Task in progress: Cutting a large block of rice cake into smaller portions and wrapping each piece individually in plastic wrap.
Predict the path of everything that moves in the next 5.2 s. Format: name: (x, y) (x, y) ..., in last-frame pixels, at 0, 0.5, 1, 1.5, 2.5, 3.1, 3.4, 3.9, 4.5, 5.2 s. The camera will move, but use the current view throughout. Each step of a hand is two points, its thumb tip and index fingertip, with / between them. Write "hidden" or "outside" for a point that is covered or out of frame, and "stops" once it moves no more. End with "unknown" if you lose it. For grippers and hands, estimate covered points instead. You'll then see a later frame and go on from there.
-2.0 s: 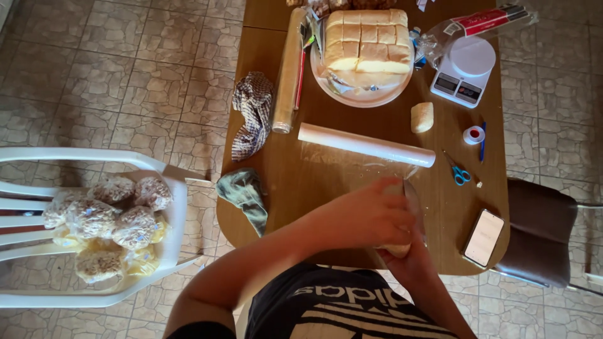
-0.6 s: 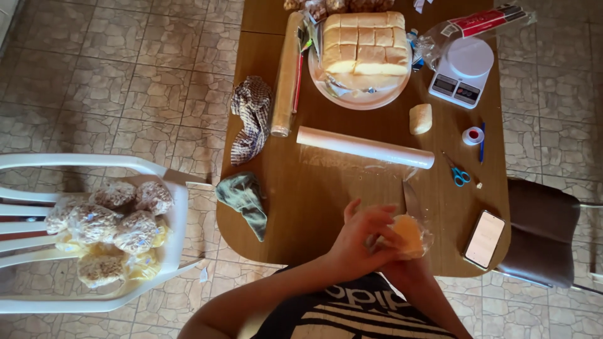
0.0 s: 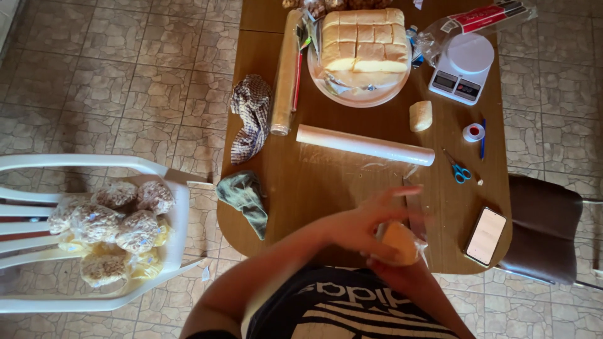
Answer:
wrapped rice cake piece: (399, 243) (403, 243) (398, 233) (409, 222) (455, 109) (449, 117) stops
green cloth: (244, 199) (244, 199) (244, 199) (244, 199) (244, 199) (241, 186) (249, 189) stops
white-handled kitchen knife: (416, 215) (416, 215) (416, 215) (416, 215) (416, 215) (416, 215) (423, 227) (454, 216) (449, 216) (449, 216)
left hand: (401, 260)/(425, 220) (390, 257)/(402, 254) (384, 200)/(402, 191) (395, 183)/(414, 185) (348, 222)/(348, 219) (266, 197)/(245, 182) (255, 204)/(253, 200) (293, 174)/(289, 166) (308, 157)/(292, 158) (305, 164)/(293, 164)
right hand: (384, 227)/(374, 223) (390, 243)/(385, 224) (407, 225)/(404, 217) (412, 230)/(418, 213) (444, 128)/(466, 107) (411, 239)/(425, 222) (412, 262)/(420, 252) (427, 244)/(448, 230) (328, 199)/(327, 202) (358, 171)/(356, 164)

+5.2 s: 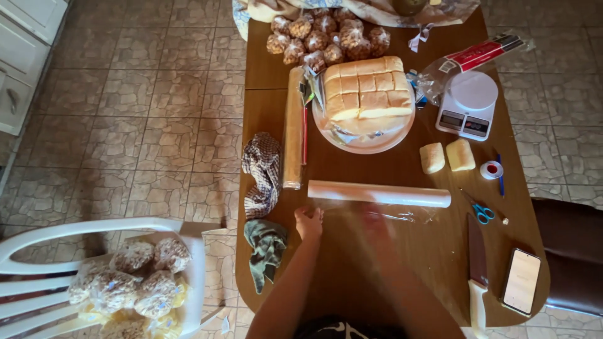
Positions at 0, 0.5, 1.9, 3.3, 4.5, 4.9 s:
white roll of plastic wrap: (379, 194) (376, 203) (382, 237) (382, 188) (371, 180) (376, 181)
left hand: (320, 209)/(308, 209) (318, 200)/(305, 197) outside (312, 312)/(311, 299) (326, 254)/(328, 242) (339, 245)/(338, 234)
right hand: (376, 212)/(373, 205) (452, 206)/(453, 211) unknown

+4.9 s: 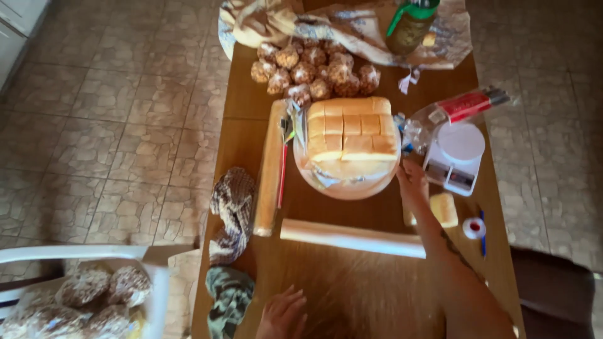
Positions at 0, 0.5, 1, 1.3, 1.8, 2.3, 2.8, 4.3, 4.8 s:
square rice cake piece: hidden (384, 148) (383, 151) (386, 154) (383, 162) (389, 228) (318, 321) (319, 305) (317, 308)
left hand: (305, 314)/(305, 301) (309, 309)/(313, 296) (311, 305)/(320, 299) (323, 310)/(317, 300) (318, 315)/(313, 309) outside/(270, 326) outside outside outside
right hand: (398, 168)/(404, 162) (379, 143)/(402, 128) (381, 152)/(391, 142) (381, 161)/(401, 142) (379, 174)/(390, 153) (386, 237)/(401, 217) (316, 329)/(323, 314) (317, 316)/(324, 318) (317, 316)/(316, 316)

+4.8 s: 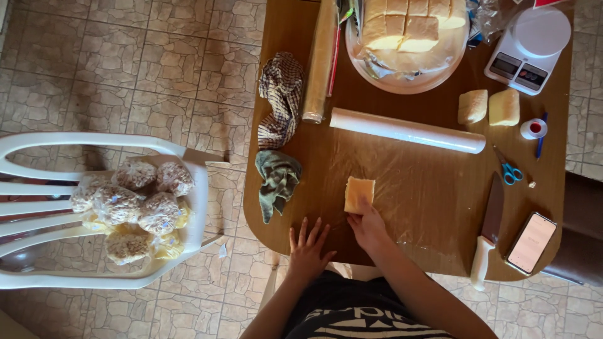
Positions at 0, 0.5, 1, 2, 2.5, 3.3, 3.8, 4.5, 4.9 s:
square rice cake piece: (419, 33) (419, 33) (419, 33) (419, 33) (416, 39) (406, 49) (411, 40) (412, 57) (399, 66)
white roll of plastic wrap: (407, 131) (407, 131) (407, 131) (407, 131) (407, 131) (407, 131) (407, 131) (407, 131) (400, 184)
left hand: (336, 252)/(328, 225) (333, 252)/(328, 227) (323, 242)/(306, 221) (330, 209)/(316, 206) (401, 81)/(360, 54) (395, 90)/(360, 57) (377, 54)/(387, 25) (372, 55)/(389, 25) (402, 188)/(401, 159)
right hand: (363, 195)/(358, 200) (387, 214)/(390, 210) (438, 42)/(440, 58) (424, 27)/(441, 45) (420, 35)/(429, 41) (404, 49)/(417, 50) (387, 59)/(401, 31) (401, 90)/(418, 54) (399, 83)/(406, 52)

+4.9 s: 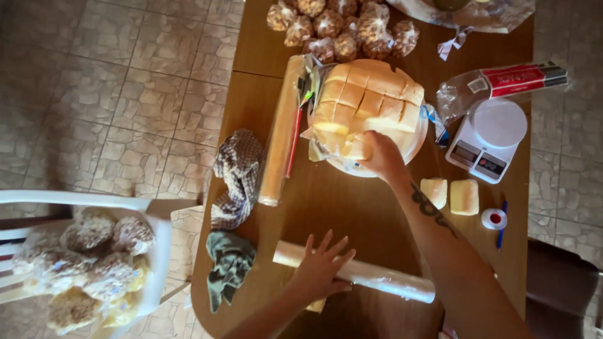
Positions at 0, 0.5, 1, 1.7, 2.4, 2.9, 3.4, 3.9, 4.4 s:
square rice cake piece: (357, 147) (464, 158) (393, 323) (378, 306) (382, 308) (384, 303) stops
white roll of plastic wrap: (354, 271) (363, 249) (374, 211) (373, 211) (371, 210) (369, 208) (368, 207) (368, 205) (365, 200)
left hand: (351, 284)/(354, 248) (353, 244)/(360, 208) (367, 222)/(368, 200) (365, 220)/(368, 200) (365, 220)/(368, 199) (363, 221)/(366, 198) (361, 221)/(366, 198) (361, 220)/(367, 197) (352, 208)/(367, 188)
right hand: (358, 161)/(364, 133) (456, 159)/(484, 156) (401, 322)/(411, 312) (381, 302)/(389, 294) (379, 307)/(395, 298) (412, 272)/(423, 270) (412, 257)/(425, 253) (434, 257)/(445, 252) (427, 264)/(442, 261)

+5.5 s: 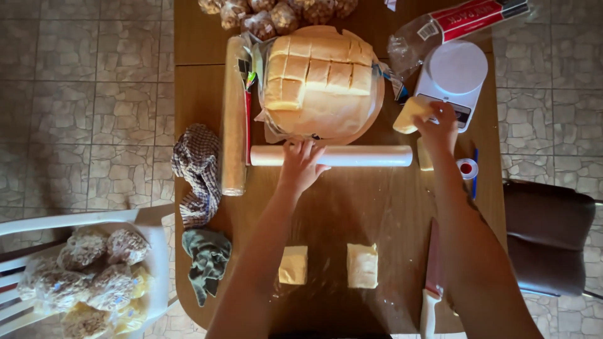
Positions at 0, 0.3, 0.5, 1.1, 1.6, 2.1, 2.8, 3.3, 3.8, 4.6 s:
wrapped rice cake piece: (411, 115) (398, 110) stops
square rice cake piece: (293, 265) (293, 265) (293, 265) (293, 265) (293, 265) (293, 265) (293, 265) (293, 265) (301, 264) (295, 282)
white roll of plastic wrap: (332, 155) (332, 154) (329, 158) (316, 206) stops
left hand: (327, 168)/(324, 148) (328, 165)/(322, 146) (317, 174)/(304, 154) (268, 295)/(254, 292) (261, 289)/(257, 293) (274, 281)/(266, 284) (268, 259)/(266, 257) (293, 297)/(289, 268) (296, 291)/(309, 245) (291, 294)/(305, 261)
right hand: (413, 118)/(431, 103) (394, 116)/(409, 93) (401, 143)/(416, 131) (393, 288)/(403, 293) (398, 283)/(407, 288) (398, 280)/(414, 281) (408, 271)/(423, 268) (373, 307)/(397, 273) (368, 282)/(361, 246) (372, 298)/(356, 255)

